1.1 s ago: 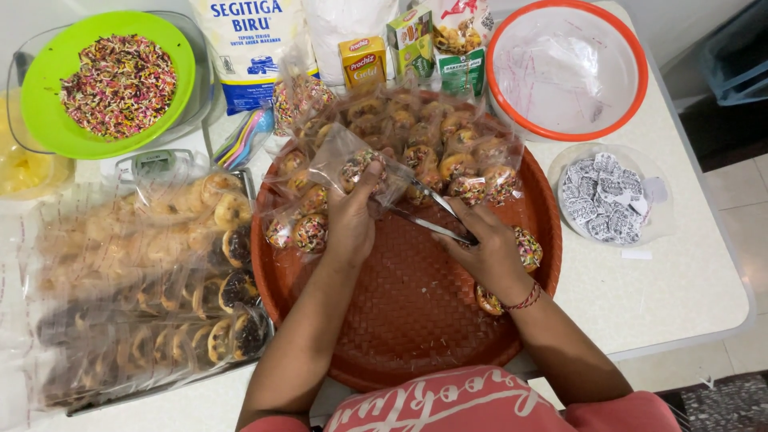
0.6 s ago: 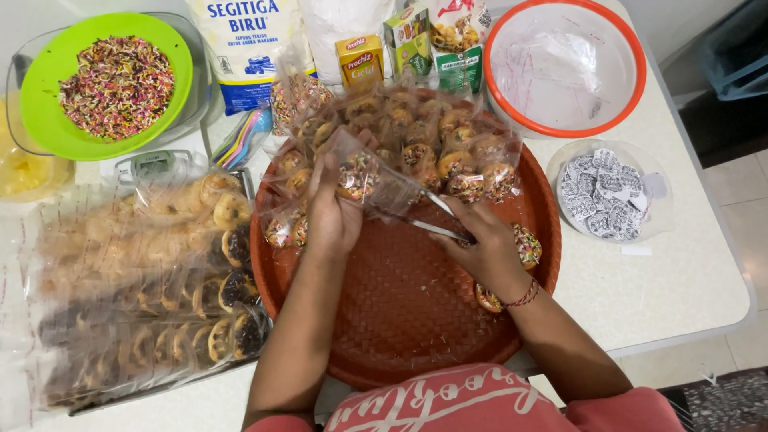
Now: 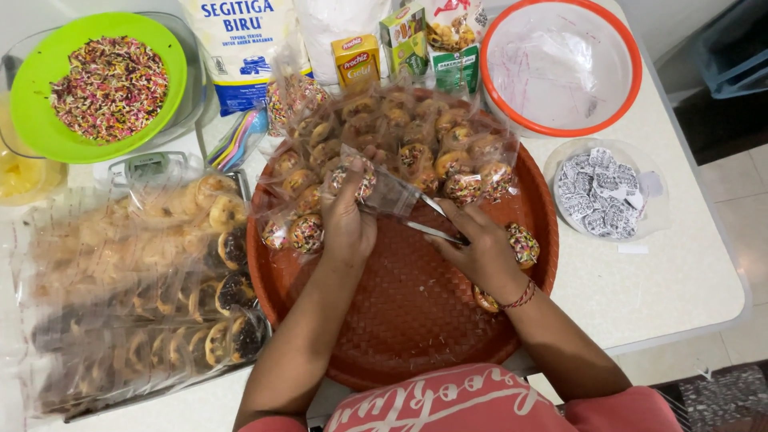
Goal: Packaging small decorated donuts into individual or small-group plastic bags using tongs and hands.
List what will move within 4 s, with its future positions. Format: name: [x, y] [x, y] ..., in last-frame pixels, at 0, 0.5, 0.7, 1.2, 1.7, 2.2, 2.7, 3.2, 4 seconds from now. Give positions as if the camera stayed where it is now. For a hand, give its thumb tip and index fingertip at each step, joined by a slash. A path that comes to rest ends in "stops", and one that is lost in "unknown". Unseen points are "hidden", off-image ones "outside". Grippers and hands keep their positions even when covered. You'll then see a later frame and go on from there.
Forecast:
metal tongs: [421, 215] [427, 248] [416, 280] [423, 281] stops
sprinkled donut in clear bag: [353, 179] [324, 169] [334, 168] [448, 214] [510, 196] [498, 196] stops
empty clear plastic bag: hidden hidden hidden hidden hidden hidden [535, 99] [550, 81] [414, 179]
left hand: [358, 165]/[349, 160] [331, 162]/[330, 147] [342, 167]/[343, 145] [450, 224]/[442, 193] [426, 207]/[421, 177] [420, 198]/[415, 173] [416, 196]/[411, 171] [408, 192]/[400, 164] [403, 184]/[401, 184]
right hand: [434, 239]/[436, 204] [443, 274]/[438, 234] [427, 304]/[419, 261] [439, 238]/[461, 180] [528, 207]/[521, 185] [501, 207]/[504, 171] [527, 118]/[533, 97] [572, 55]/[568, 56] [469, 150]/[437, 157]

